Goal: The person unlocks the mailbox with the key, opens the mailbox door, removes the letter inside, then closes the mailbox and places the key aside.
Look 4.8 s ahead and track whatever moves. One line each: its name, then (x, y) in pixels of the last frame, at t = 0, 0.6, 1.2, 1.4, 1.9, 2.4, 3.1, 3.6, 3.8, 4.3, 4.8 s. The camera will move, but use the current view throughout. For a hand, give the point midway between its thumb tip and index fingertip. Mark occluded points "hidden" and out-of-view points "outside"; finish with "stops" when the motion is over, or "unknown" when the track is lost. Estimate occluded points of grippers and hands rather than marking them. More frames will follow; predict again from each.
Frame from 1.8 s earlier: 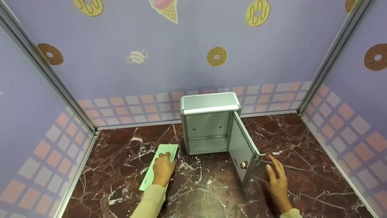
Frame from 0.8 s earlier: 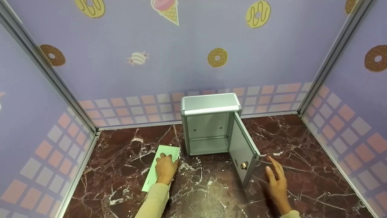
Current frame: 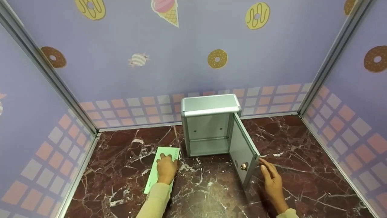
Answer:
grey metal mailbox door: (243, 151) (243, 151) (243, 151) (243, 151) (243, 151) (243, 151) (238, 151) (228, 146) (226, 146) (221, 147) (218, 145)
small black-headed key: hidden hidden hidden hidden hidden hidden (247, 168) (226, 167) (223, 166) (217, 164) (211, 161)
left hand: (173, 156) (172, 155) (170, 138) (169, 125) (175, 107) (186, 106) stops
right hand: (259, 159) (254, 160) (254, 160) (253, 161) (252, 162) (253, 162) (243, 163) (226, 163) (222, 162) (216, 160) (210, 157)

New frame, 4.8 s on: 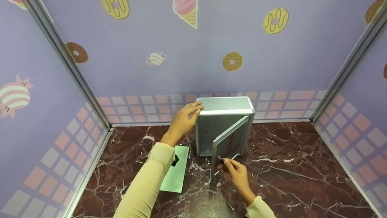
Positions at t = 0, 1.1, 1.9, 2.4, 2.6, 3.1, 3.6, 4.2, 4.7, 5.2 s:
grey metal mailbox door: (230, 146) (225, 141) (223, 138) stops
small black-headed key: (222, 161) (213, 152) (208, 147) (207, 144) stops
right hand: (221, 157) (212, 150) (208, 143) (207, 141) (207, 140) stops

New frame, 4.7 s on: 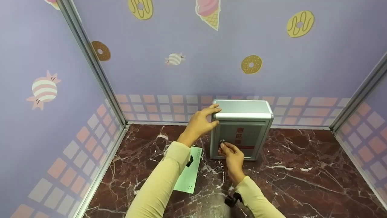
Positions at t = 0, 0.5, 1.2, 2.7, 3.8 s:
small black-headed key: (222, 144) (222, 144) (222, 145) (209, 173) (206, 176)
right hand: (220, 141) (220, 141) (220, 141) (205, 171) (202, 174)

